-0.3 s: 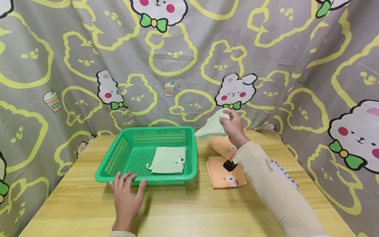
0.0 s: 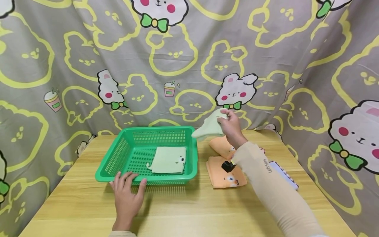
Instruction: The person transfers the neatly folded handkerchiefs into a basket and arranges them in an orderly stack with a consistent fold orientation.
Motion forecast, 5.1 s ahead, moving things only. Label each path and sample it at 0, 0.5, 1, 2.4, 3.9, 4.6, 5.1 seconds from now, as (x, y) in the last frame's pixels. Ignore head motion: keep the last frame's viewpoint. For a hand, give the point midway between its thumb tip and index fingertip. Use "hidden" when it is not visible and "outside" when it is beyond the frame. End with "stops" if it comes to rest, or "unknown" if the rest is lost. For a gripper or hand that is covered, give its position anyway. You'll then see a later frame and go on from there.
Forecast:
light green folded handkerchief: (210, 126) (207, 128) (203, 129) (197, 131) (189, 136) (184, 138) (180, 140)
right hand: (219, 115) (216, 116) (212, 117) (206, 119) (197, 124) (191, 126) (187, 126)

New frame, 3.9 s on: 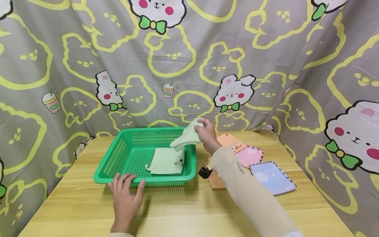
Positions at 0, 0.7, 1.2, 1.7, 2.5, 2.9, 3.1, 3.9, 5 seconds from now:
light green folded handkerchief: (188, 136) (182, 139) (179, 140) (173, 141) (169, 143) (167, 145) (165, 146) (163, 150) (159, 153)
right hand: (196, 125) (190, 127) (186, 127) (181, 130) (177, 131) (173, 133) (172, 134) (168, 138) (165, 143)

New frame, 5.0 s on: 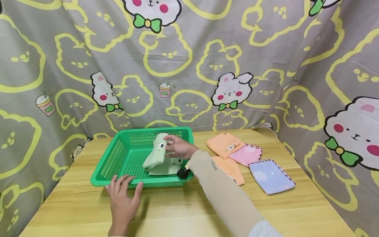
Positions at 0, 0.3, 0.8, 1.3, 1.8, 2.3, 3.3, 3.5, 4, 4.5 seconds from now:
light green folded handkerchief: (156, 153) (156, 155) (153, 154) (152, 155) (149, 154) (155, 160) (161, 158) stops
right hand: (162, 144) (161, 145) (159, 147) (156, 146) (152, 144) (160, 152) (169, 147) stops

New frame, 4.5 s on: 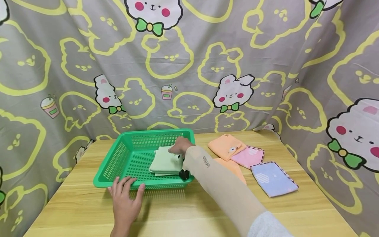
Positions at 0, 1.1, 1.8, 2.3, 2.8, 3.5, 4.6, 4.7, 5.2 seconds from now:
right hand: (173, 148) (171, 144) (192, 134) (207, 131) (219, 130) (230, 135) (233, 149) (232, 149) (234, 146)

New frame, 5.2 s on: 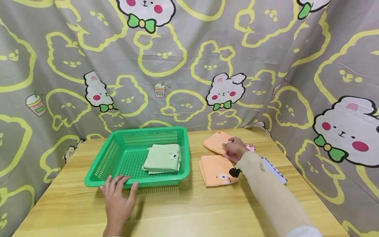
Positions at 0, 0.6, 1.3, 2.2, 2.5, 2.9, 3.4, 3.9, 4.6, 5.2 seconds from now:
orange folded handkerchief: (217, 142) (222, 139) (223, 142) (222, 143) (222, 143) (222, 141) (223, 140) (222, 137) (222, 135) (220, 134)
right hand: (226, 143) (236, 139) (236, 142) (231, 139) (230, 142) (231, 140) (231, 136) (229, 133) (227, 131) (226, 129)

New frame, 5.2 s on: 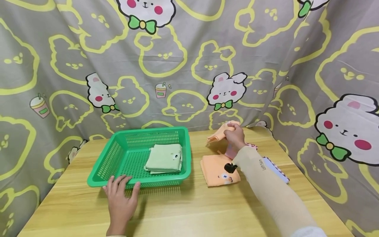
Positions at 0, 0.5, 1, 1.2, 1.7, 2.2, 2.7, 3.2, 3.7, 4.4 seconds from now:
orange folded handkerchief: (220, 133) (219, 131) (218, 129) (218, 129) (218, 128) (216, 127) (215, 126) (214, 125) stops
right hand: (227, 129) (226, 127) (225, 125) (224, 125) (224, 123) (223, 122) (222, 121) (221, 120) stops

